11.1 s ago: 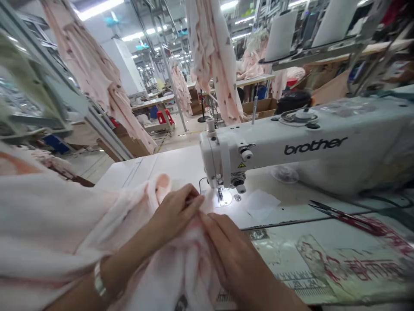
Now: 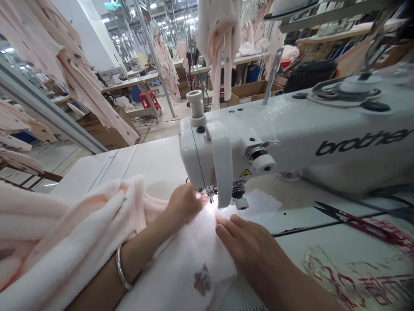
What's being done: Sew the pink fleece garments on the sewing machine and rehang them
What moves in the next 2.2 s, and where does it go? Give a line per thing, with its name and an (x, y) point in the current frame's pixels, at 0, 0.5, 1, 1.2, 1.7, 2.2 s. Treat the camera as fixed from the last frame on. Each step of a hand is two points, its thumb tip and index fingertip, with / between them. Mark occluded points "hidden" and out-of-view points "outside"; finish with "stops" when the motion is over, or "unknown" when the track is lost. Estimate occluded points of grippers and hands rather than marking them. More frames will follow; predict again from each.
pink fleece garment: (126, 229) (121, 226) (80, 251) hidden hidden hidden
right hand: (235, 238)/(221, 241) (232, 240)/(210, 223) (223, 254)/(202, 239) unknown

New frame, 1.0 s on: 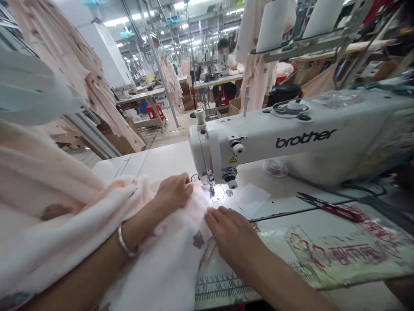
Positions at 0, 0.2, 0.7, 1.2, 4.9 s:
pink fleece garment: (116, 220) (50, 258) outside (23, 304) (140, 213)
left hand: (190, 185)/(189, 189) (165, 227)/(181, 232) (170, 275)/(172, 273) (158, 252)/(168, 229) (207, 190)/(208, 192)
right hand: (222, 230)/(205, 220) (184, 305)/(170, 254) (235, 226)/(242, 229) (226, 230)/(206, 235) (223, 193)/(222, 196)

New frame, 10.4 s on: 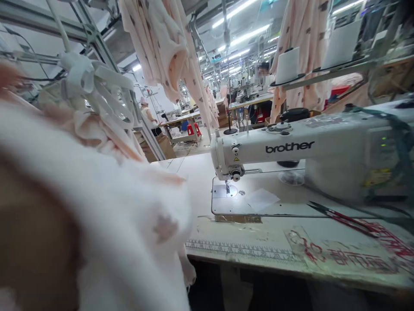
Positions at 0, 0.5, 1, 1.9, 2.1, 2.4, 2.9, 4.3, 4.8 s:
pink fleece garment: hidden (168, 207) (173, 195) (184, 194) (184, 193) (184, 191) (179, 193) hidden (176, 192)

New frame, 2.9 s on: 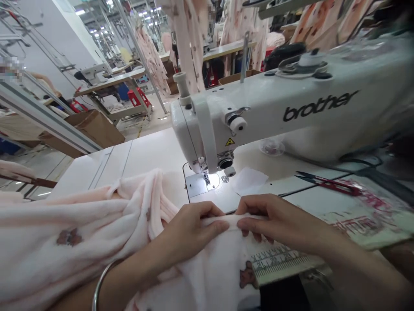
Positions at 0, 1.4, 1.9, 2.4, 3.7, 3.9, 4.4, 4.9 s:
pink fleece garment: (126, 233) hidden (123, 221) (118, 221) (101, 233) (104, 231) (107, 229) (120, 221)
red thread snips: (331, 184) (331, 184) (331, 184) (331, 184) (331, 184) (331, 184) (331, 184) (314, 179)

